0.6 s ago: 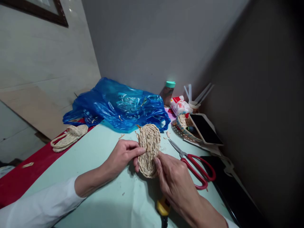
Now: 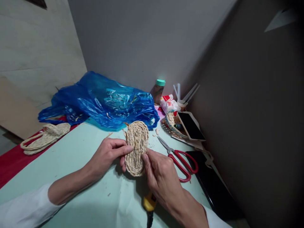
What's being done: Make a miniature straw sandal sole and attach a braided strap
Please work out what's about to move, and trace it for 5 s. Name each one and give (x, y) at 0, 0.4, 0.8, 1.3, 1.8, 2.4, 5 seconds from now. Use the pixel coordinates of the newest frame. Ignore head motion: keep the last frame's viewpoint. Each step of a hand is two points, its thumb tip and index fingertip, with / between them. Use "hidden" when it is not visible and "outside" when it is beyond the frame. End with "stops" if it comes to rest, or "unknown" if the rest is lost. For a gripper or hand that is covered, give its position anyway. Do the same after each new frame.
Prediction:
braided straw sandal sole: (136, 148) (135, 149) (135, 147) (136, 145) (136, 146) (135, 146) (93, 152)
left hand: (133, 148)/(125, 161) (133, 148)/(125, 160) (133, 146)/(125, 159) (130, 141)/(121, 156) (131, 143)/(126, 159) (129, 145)/(125, 161) (87, 146)/(76, 163)
right hand: (143, 156)/(142, 167) (143, 157)/(145, 171) (143, 156)/(142, 167) (143, 154)/(147, 168) (143, 156)/(148, 169) (143, 157)/(149, 171) (88, 157)/(98, 173)

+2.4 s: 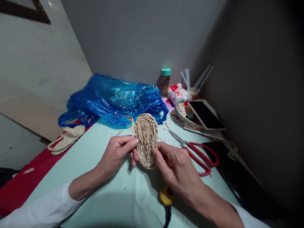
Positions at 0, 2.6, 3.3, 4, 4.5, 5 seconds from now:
braided straw sandal sole: (146, 141) (106, 149) (79, 147) (80, 146) (92, 132) (144, 137)
left hand: (140, 140)/(138, 156) (101, 144)/(93, 160) (78, 142)/(67, 155) (79, 143)/(71, 154) (69, 124)/(80, 133) (129, 113)/(134, 91)
right hand: (155, 151)/(163, 165) (103, 153)/(114, 168) (73, 145)/(82, 159) (75, 146)/(81, 158) (92, 136)/(98, 150) (155, 138)/(176, 152)

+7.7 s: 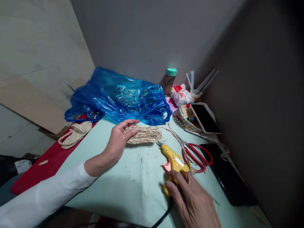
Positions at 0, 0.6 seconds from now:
braided straw sandal sole: (142, 135) (132, 131)
left hand: (141, 128)/(139, 122) (126, 126)/(128, 120)
right hand: (171, 184)/(168, 174) (175, 173)/(181, 166)

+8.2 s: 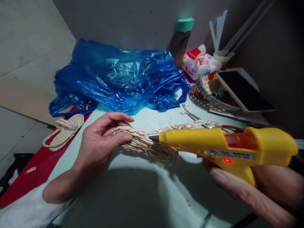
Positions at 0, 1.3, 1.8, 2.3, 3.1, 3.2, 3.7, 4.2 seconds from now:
braided straw sandal sole: (144, 144) (137, 131) (120, 117) (129, 132) (148, 165) (146, 163) (147, 165) (147, 162)
yellow hot glue gun: (228, 151) (244, 137) (215, 168) (174, 211) stops
left hand: (135, 133)/(129, 121) (125, 121)/(121, 113) (108, 106)/(107, 103) (116, 116)/(116, 113) (141, 141)/(148, 140) (140, 140)/(147, 140) (136, 140)/(143, 142) (138, 146)/(145, 140)
right hand: (226, 188)/(200, 160) (232, 158)/(213, 172) unknown

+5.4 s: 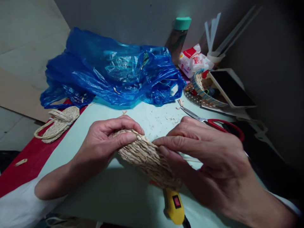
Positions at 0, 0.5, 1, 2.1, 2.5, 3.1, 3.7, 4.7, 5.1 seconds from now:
braided straw sandal sole: (146, 158) (143, 152) (143, 148) (156, 139) (163, 143) (157, 147) (159, 157) (169, 109) (183, 88)
left hand: (139, 133)/(141, 139) (139, 131)/(141, 133) (139, 129)/(140, 127) (152, 141)/(156, 95) (155, 151)/(167, 122) (143, 146)/(157, 131) (146, 152)/(164, 141) (117, 107)/(115, 96) (151, 109)/(148, 119)
right hand: (166, 151)/(169, 169) (169, 156)/(161, 160) (150, 169)/(155, 151) (168, 158)/(167, 131) (165, 157)/(162, 128) (167, 148)/(157, 138) (175, 140)/(174, 150) (194, 108)/(183, 113) (226, 107)/(206, 105)

